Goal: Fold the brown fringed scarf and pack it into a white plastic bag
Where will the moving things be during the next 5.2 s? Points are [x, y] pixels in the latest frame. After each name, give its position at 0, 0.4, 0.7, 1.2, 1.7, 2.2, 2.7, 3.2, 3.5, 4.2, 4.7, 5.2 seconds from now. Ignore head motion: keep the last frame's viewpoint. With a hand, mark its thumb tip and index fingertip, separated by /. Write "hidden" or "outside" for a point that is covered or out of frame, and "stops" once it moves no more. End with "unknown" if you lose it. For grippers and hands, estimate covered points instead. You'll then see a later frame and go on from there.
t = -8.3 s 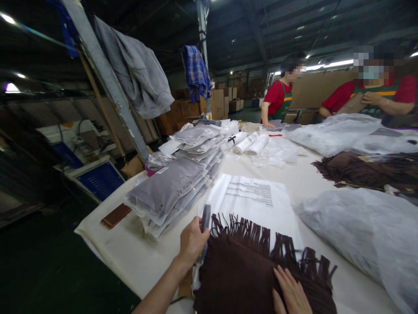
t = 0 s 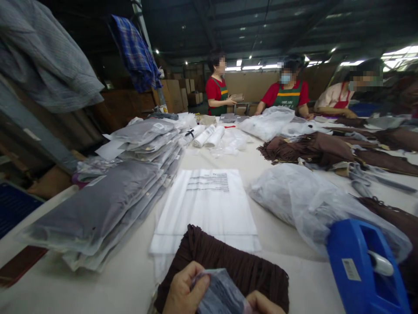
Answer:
small gray plastic packet: [221, 294] [224, 282] [227, 280] [222, 275] [220, 279] [220, 280] [220, 279] [225, 274] [221, 277] stops
left hand: [210, 275]/[205, 287] [194, 264]/[194, 275] [211, 280]/[219, 266] [213, 280]/[218, 262] [214, 303]/[217, 263] [199, 302]/[216, 269] [198, 297]/[209, 275] [200, 291]/[211, 276] [199, 238]/[201, 226] [220, 227]/[218, 223] [211, 219]/[217, 222] [212, 220]/[215, 218]

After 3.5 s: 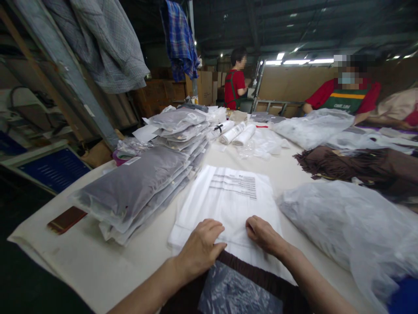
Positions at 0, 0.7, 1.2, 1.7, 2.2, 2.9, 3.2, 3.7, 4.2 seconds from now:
left hand: [221, 244]/[225, 232] [242, 237]/[241, 231] [234, 224]/[239, 230] [234, 225]/[237, 224] [237, 223]/[237, 222] stops
right hand: [250, 227]/[247, 230] [244, 225]/[247, 229] [244, 226]/[247, 229] [245, 226]/[248, 230] [249, 235]/[245, 230] [243, 237]/[242, 234] [237, 230]/[238, 231] [240, 232]/[235, 231] [241, 231]/[237, 234]

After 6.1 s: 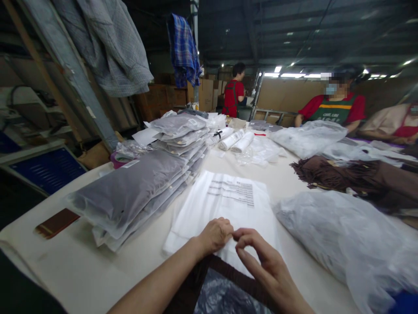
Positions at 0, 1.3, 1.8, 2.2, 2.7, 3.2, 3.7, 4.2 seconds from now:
left hand: [232, 233]/[231, 239] [230, 232]/[230, 237] [229, 233]/[229, 235] [235, 237]/[232, 235] [229, 234]/[230, 237] [227, 228]/[227, 233] [226, 227]/[226, 233] [204, 213]/[209, 216]

